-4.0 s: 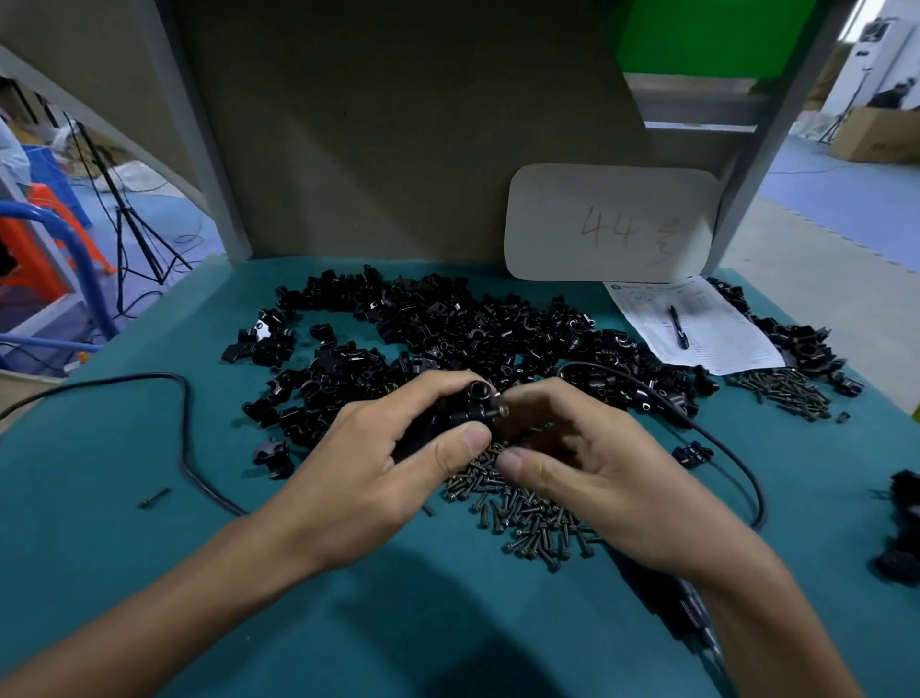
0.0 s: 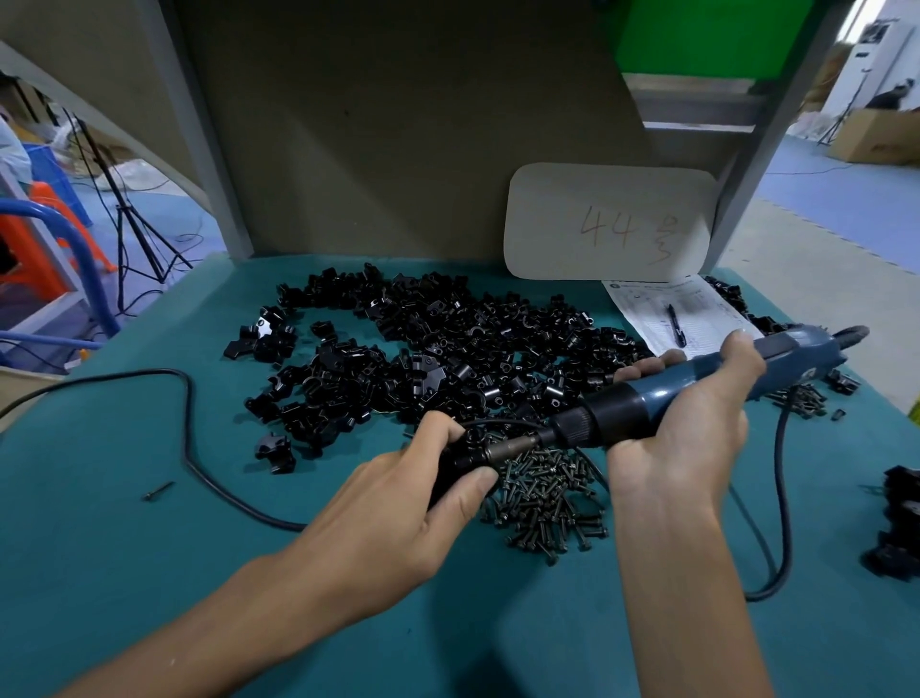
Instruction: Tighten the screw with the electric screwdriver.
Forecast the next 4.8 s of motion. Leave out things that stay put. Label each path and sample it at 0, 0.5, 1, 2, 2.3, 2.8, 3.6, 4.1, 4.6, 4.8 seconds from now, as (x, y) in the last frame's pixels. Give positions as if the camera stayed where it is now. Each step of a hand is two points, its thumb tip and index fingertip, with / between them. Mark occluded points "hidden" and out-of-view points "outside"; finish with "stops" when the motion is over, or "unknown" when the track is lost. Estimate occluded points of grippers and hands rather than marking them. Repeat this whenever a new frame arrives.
blue corded electric screwdriver: hidden (707, 377) (628, 477) (632, 461) stops
black plastic clamp assembly: (463, 461) (456, 475) (442, 455) (463, 479) (446, 475) (434, 491) (461, 475) (461, 479) (466, 493) (473, 497)
left hand: (492, 487)/(471, 466) (460, 443)/(474, 480) (484, 484)/(479, 476) (506, 506)/(467, 475) (487, 494)/(463, 477) (477, 509)/(455, 494) (501, 493)/(474, 471) (500, 496)/(470, 482) (500, 513)/(476, 493) (509, 517)/(487, 494)

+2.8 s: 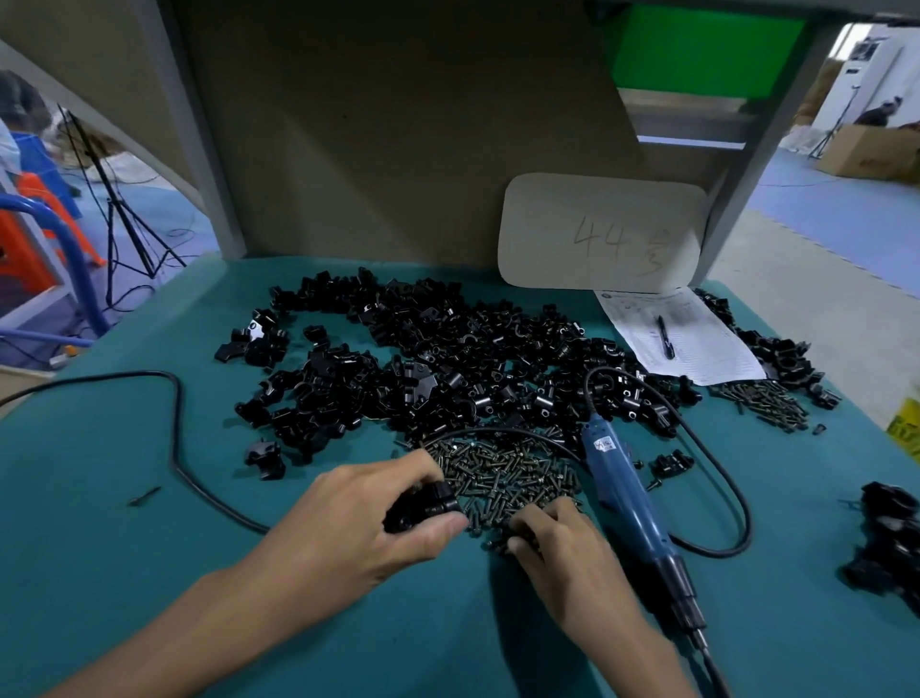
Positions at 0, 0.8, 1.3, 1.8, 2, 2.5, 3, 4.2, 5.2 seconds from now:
blue corded electric screwdriver: (643, 521) (643, 521) (643, 521) (643, 521) (643, 521) (666, 521) hidden hidden hidden
black plastic clamp assembly: (423, 505) (449, 490) (449, 494) (456, 508) (462, 512) (452, 498) hidden hidden hidden
left hand: (464, 525)/(443, 508) (488, 509)/(462, 485) (486, 512)/(458, 497) (487, 528)/(463, 507) (496, 532)/(474, 508) (486, 518)/(461, 496) unknown
right hand: (513, 525)/(514, 522) (526, 487)/(506, 462) (510, 488)/(501, 466) (490, 489)/(514, 534) (490, 501)/(520, 545) (623, 496)/(636, 493) unknown

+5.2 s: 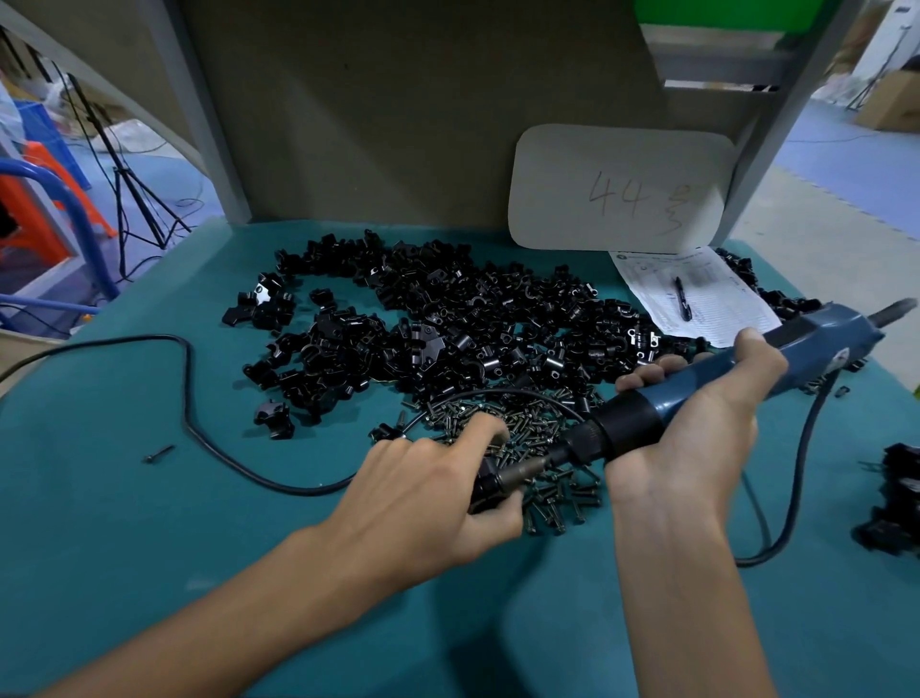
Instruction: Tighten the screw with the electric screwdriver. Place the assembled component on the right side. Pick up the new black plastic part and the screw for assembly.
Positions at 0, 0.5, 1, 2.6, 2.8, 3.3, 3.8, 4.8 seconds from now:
blue corded electric screwdriver: hidden hidden (630, 447) (620, 497) stops
black plastic clamp assembly: hidden hidden (493, 455) hidden (913, 467) stops
black plastic clamp body: hidden hidden hidden hidden hidden (346, 345) (413, 316) (446, 342)
small black plastic sleeve clip: hidden hidden hidden hidden hidden hidden (546, 313) (490, 329)

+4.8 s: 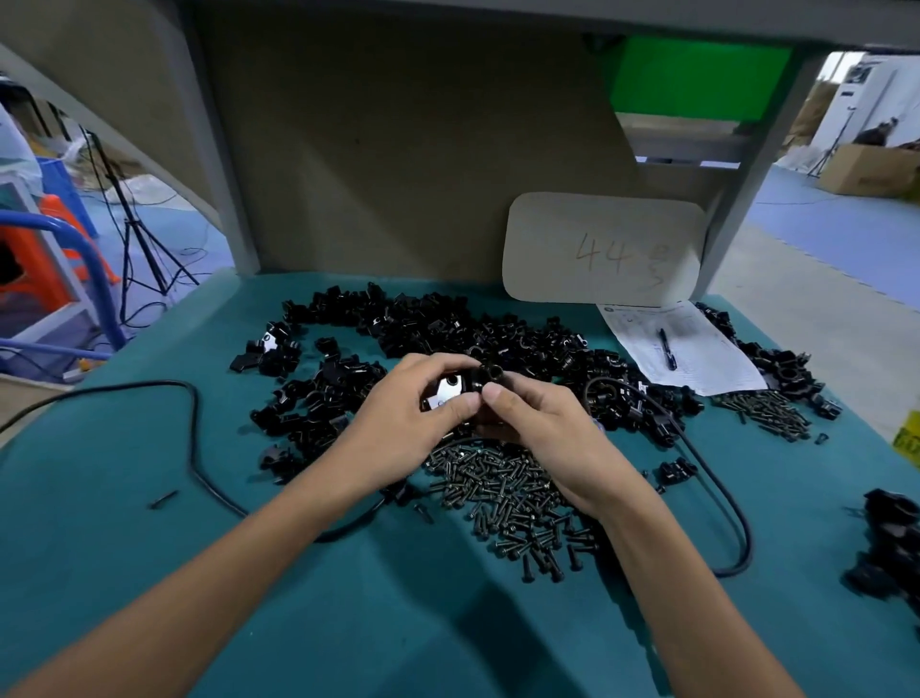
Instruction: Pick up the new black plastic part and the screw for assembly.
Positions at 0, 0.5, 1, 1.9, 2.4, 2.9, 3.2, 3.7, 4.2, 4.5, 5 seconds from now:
black plastic clamp body: (450, 390) (456, 389) (474, 378) (479, 385) (476, 387) (468, 392) (452, 398) (461, 403) (473, 400) stops
dark metal screw: hidden hidden hidden hidden hidden hidden hidden (516, 408) (492, 401) stops
left hand: (477, 393)/(480, 361) (481, 393)/(487, 359) (494, 390)/(504, 345) (496, 395)/(512, 349) (495, 395)/(507, 357) (480, 400)/(487, 372) (466, 405)/(463, 365) (475, 412)/(473, 371) (485, 407)/(484, 373) (489, 411)/(488, 376) (490, 412)/(491, 381)
right hand: (488, 384)/(463, 389) (497, 382)/(484, 358) (500, 386)/(486, 353) (501, 394)/(496, 365) (498, 393)/(497, 365) (497, 387)/(487, 373) (533, 498)/(518, 495) (529, 415)/(516, 406) (511, 406)/(505, 394) (509, 400)/(499, 403) (501, 409)/(501, 409)

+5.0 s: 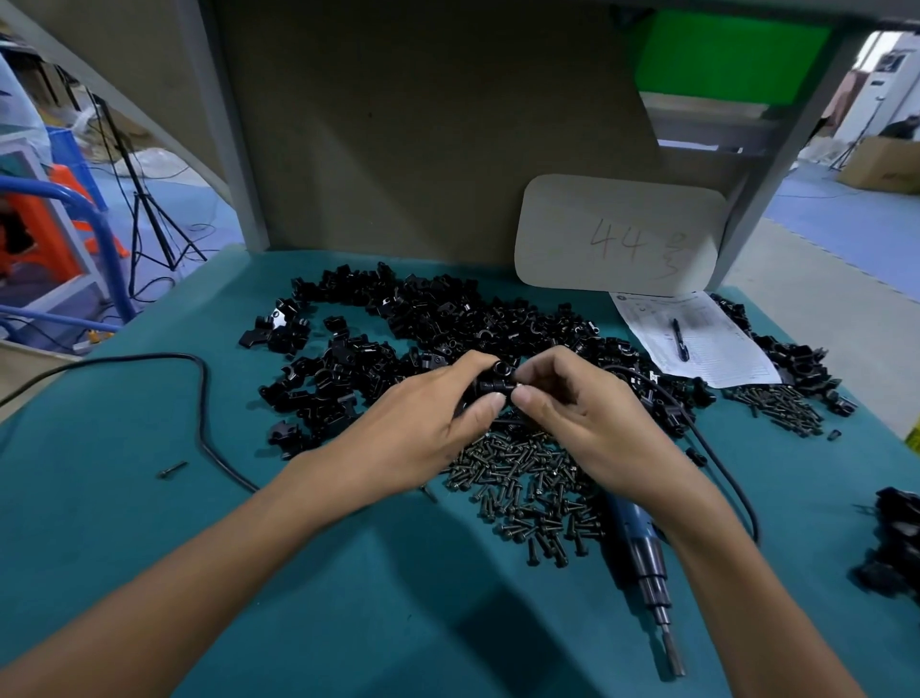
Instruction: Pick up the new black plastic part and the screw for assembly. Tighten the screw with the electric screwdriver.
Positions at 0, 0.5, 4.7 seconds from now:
blue corded electric screwdriver: (632, 521) (632, 517) (730, 364)
black plastic clamp body: (486, 386) (482, 389) (502, 454)
small black plastic sleeve clip: (500, 371) (496, 375) (523, 426)
left hand: (504, 394)/(505, 363) (496, 396)/(494, 356) (551, 502)/(511, 469)
right hand: (515, 391)/(515, 391) (566, 453)/(598, 420) (820, 305)/(751, 319)

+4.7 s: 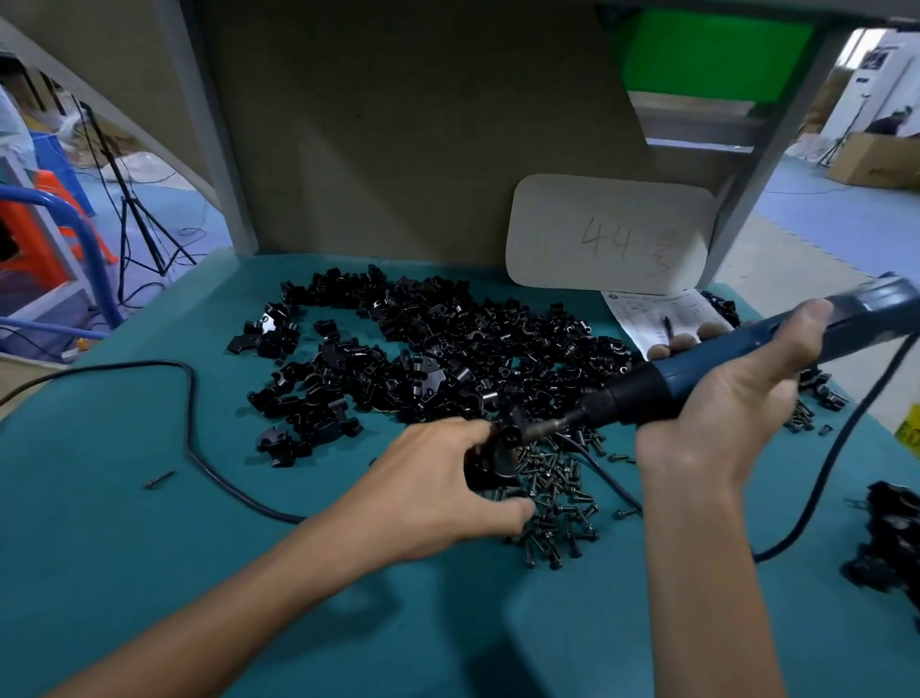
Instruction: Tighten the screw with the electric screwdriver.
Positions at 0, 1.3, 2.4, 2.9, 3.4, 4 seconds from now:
blue corded electric screwdriver: (719, 363) (658, 505) stops
black plastic clamp body: (492, 458) (465, 460) (458, 449) (455, 444) (463, 441) (468, 447)
left hand: (542, 505)/(502, 472) (504, 469)/(475, 463) (489, 467)/(493, 427) (489, 457)/(489, 426) (493, 456)/(497, 423) (500, 467)/(502, 436)
right hand: (806, 302)/(739, 317) (494, 458)/(489, 436) (508, 513)/(503, 496) (536, 499)/(522, 489) (522, 437)/(510, 432) (501, 442)/(499, 457)

